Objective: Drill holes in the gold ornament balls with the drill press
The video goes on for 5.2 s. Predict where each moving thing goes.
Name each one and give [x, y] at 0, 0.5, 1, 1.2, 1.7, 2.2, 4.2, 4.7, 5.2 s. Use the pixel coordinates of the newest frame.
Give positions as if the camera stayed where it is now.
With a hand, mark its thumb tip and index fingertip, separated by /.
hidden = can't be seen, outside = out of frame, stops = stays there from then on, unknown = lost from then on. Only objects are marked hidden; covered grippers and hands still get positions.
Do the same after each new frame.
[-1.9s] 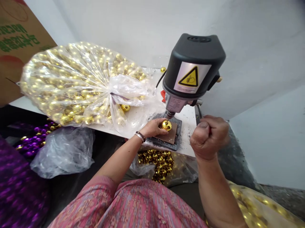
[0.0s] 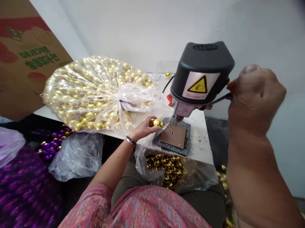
drill press lever with red knob: [224, 97] [223, 87] [224, 88] [226, 96] [217, 128] [213, 128] hidden [227, 105] [224, 108]
gold ornament ball: [158, 124] [171, 127] [174, 130] [175, 130] [175, 130] [175, 130] hidden hidden hidden
left hand: [161, 128]/[158, 120] [172, 133]/[171, 123] [172, 136]/[175, 125] [173, 137]/[176, 125] [173, 137]/[175, 124] [174, 137]/[176, 125] [118, 103]/[111, 101] [113, 104]/[113, 104] [111, 121]/[105, 116]
right hand: [249, 66]/[235, 89] [237, 52]/[232, 75] [239, 50]/[231, 72] [241, 64]/[243, 85] [213, 126]/[211, 129] [205, 127]/[206, 129] unknown

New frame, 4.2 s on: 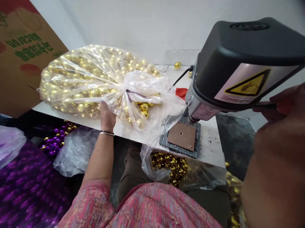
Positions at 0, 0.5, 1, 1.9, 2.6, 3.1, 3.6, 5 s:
drill press lever with red knob: hidden [265, 108] [263, 113] [267, 92] [271, 82] [280, 84] [270, 83] [259, 85]
gold ornament ball: hidden [168, 106] [168, 106] [167, 131] [169, 121] [171, 116] [181, 127] [184, 130]
left hand: [121, 100]/[113, 97] [115, 102]/[115, 101] [114, 120]/[107, 115] [169, 134]/[162, 121] unknown

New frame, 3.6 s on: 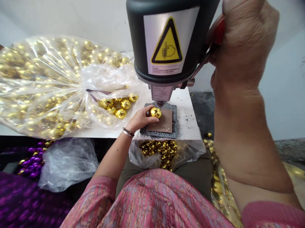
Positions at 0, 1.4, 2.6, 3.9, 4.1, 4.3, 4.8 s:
drill press lever with red knob: [211, 49] [205, 54] [202, 101] [201, 83] stops
gold ornament ball: [155, 113] [160, 115] [161, 116] [163, 129] [165, 146] hidden hidden
gold ornament ball: [126, 104] [126, 104] [126, 104] [126, 104] [126, 104] [127, 103] [139, 108]
left hand: [159, 120]/[157, 109] [160, 123]/[159, 110] [162, 124]/[162, 113] [163, 140]/[165, 122] [147, 119]/[148, 109] [126, 106]/[127, 101] [139, 110]/[137, 100]
right hand: outside/[222, 21] outside/[219, 20] [197, 99]/[199, 105] [217, 58]/[218, 79] [216, 61]/[216, 79] [215, 63]/[213, 80] [220, 51]/[216, 76]

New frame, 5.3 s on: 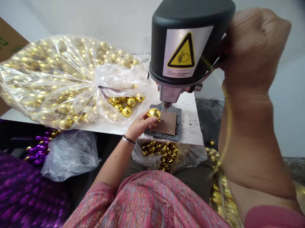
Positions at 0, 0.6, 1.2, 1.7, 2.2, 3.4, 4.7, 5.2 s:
drill press lever with red knob: [217, 62] [215, 65] [217, 62] [213, 82] [208, 104] [218, 76] hidden [217, 61]
gold ornament ball: [154, 115] [162, 116] [164, 118] [165, 118] [165, 117] [167, 130] hidden hidden
gold ornament ball: [127, 112] [127, 112] [127, 112] [127, 112] [127, 112] [127, 112] [149, 115] [159, 117]
left hand: [159, 119]/[156, 113] [163, 123]/[162, 111] [167, 121]/[164, 114] [167, 122]/[165, 115] [166, 122]/[165, 115] [165, 134]/[164, 119] [148, 113]/[148, 109] [161, 120]/[160, 112]
right hand: [229, 19]/[230, 43] [241, 3]/[237, 36] [245, 6]/[230, 32] unknown

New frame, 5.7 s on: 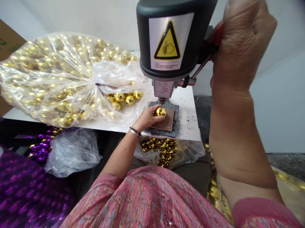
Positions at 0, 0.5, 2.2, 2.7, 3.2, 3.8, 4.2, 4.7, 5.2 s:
drill press lever with red knob: [210, 54] [210, 59] [194, 101] [204, 77] [203, 78] [201, 81] [199, 81] [204, 60] [204, 59]
gold ornament ball: [161, 113] [161, 114] [158, 115] [154, 120] [145, 159] hidden hidden hidden hidden
gold ornament ball: [120, 97] [120, 97] [120, 97] [120, 97] [119, 98] [147, 109] [156, 112] stops
left hand: [163, 118]/[163, 108] [165, 120]/[164, 108] [165, 120]/[165, 112] [164, 127]/[165, 113] [130, 101]/[130, 94] [150, 110]/[148, 104] [161, 118]/[154, 106] [159, 114]/[157, 107] [160, 114]/[159, 108]
right hand: outside/[224, 23] [231, 3]/[230, 38] [190, 108]/[189, 109] [224, 44]/[221, 66] [216, 53]/[215, 72] [218, 55]/[213, 76] [218, 60]/[213, 79] outside/[221, 26] outside/[220, 24]

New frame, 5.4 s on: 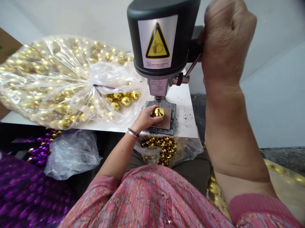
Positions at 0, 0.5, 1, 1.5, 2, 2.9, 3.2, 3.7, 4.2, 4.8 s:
drill press lever with red knob: [197, 58] [194, 78] [193, 98] [191, 98] [196, 73] [195, 75] [193, 77] [197, 59] [197, 55] [195, 93]
gold ornament ball: [126, 101] [126, 101] [126, 101] [126, 101] [126, 101] [130, 99] [138, 108] [151, 111] [159, 112] [159, 114]
left hand: [161, 118]/[159, 107] [162, 119]/[160, 108] [162, 119]/[161, 109] [162, 118]/[162, 112] [162, 122]/[162, 110] [135, 101]/[132, 98] [137, 104]/[140, 101] [156, 112]/[155, 109] [162, 119]/[159, 107] [163, 119]/[161, 108]
right hand: outside/[207, 26] [203, 57]/[207, 75] [189, 99]/[187, 100] [189, 104]/[186, 104] [218, 42]/[207, 67] [211, 50]/[206, 72] [208, 56]/[204, 73] [212, 12]/[208, 31] [211, 1]/[208, 26] [190, 94]/[189, 95]

